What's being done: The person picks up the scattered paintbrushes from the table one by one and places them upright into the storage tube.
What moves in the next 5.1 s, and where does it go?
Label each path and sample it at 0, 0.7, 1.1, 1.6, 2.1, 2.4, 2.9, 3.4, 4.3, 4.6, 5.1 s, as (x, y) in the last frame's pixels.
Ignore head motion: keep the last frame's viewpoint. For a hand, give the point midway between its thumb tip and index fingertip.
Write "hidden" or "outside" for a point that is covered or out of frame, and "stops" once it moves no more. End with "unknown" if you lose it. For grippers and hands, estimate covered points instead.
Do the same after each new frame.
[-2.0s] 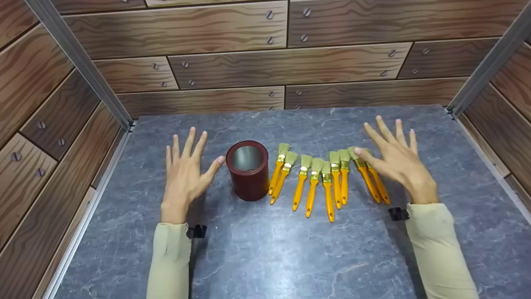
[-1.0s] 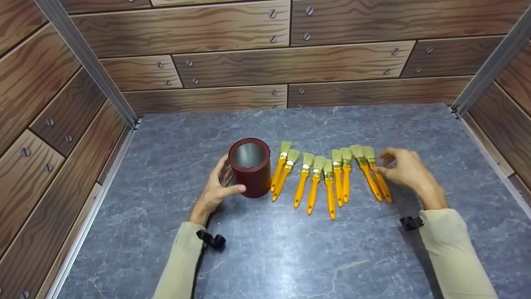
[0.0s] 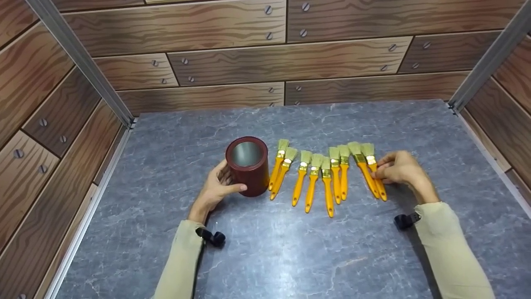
orange-handled paintbrush: (376, 171) (378, 157) (354, 140) (325, 130) (295, 124) (277, 120) (253, 124) (248, 144) (242, 157) stops
right hand: (378, 175) (378, 160) (358, 147) (329, 139) (300, 133) (283, 128) (260, 132) (258, 144) (294, 144) (318, 145) (346, 152)

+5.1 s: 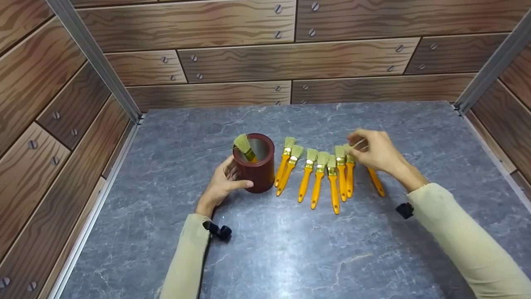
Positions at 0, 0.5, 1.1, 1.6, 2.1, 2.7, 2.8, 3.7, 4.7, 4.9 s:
orange-handled paintbrush: (372, 172) (372, 172) (370, 169) (369, 169) (377, 160) (347, 137) (341, 133) (291, 113) (258, 131) (253, 148)
right hand: (352, 151) (367, 165) (372, 172) (373, 170) (377, 161) (351, 141) (346, 137) (297, 118) (265, 132) (267, 133)

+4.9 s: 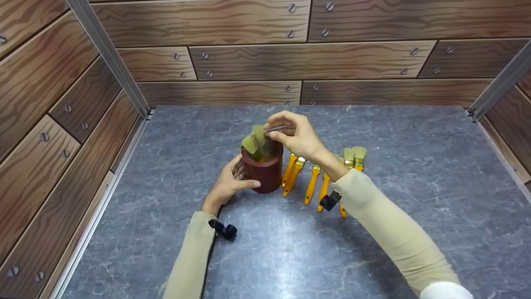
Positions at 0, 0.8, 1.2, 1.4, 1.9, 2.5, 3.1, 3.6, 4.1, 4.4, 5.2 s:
orange-handled paintbrush: (358, 164) (358, 164) (358, 164) (358, 164) (358, 164) (363, 174) (364, 174) (367, 168) (367, 157) (360, 146) (315, 116)
right hand: (276, 133) (308, 142) (329, 150) (341, 155) (357, 171) (364, 183) (365, 185) (367, 178) (368, 165) (362, 155) (318, 131)

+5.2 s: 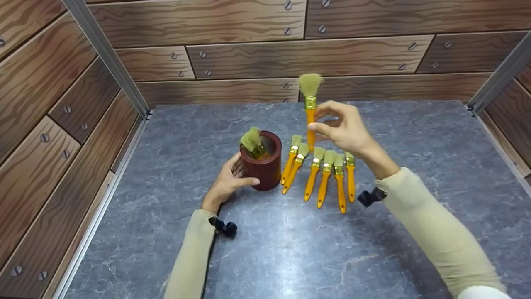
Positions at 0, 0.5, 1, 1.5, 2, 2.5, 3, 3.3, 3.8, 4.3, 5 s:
orange-handled paintbrush: (311, 113) (283, 110) (268, 117) (264, 134) (261, 139) stops
right hand: (316, 128) (288, 124) (275, 126) (272, 126) (279, 127) (311, 134) (333, 151) (346, 161) (355, 180) (355, 182) (356, 177)

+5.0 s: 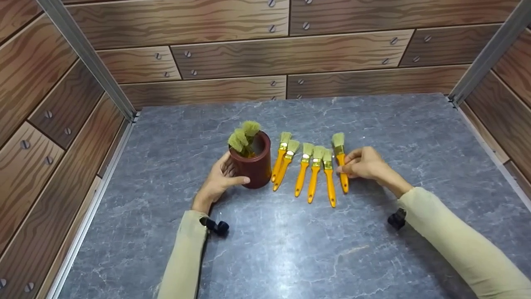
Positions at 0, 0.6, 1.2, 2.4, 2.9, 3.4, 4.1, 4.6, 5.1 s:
orange-handled paintbrush: (342, 163) (331, 131) (304, 118) (258, 110) (250, 151) stops
right hand: (345, 170) (336, 147) (310, 136) (266, 125) (264, 124) (280, 129) (311, 146) (323, 165) (333, 183)

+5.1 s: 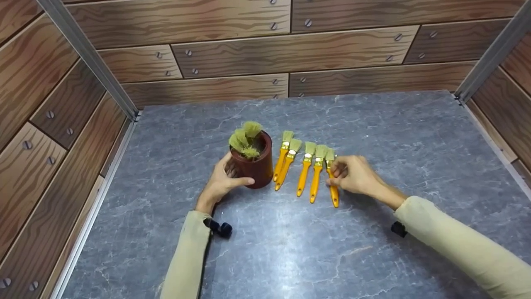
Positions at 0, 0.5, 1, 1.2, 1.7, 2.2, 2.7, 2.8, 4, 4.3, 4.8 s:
orange-handled paintbrush: (333, 178) (333, 177) (334, 176) (335, 175) (338, 169) (332, 149) (313, 124) (305, 121) (247, 121) (245, 128) (240, 145)
right hand: (336, 182) (338, 184) (338, 183) (340, 182) (342, 176) (336, 160) (317, 140) (309, 136) (256, 133) (253, 138) (254, 137)

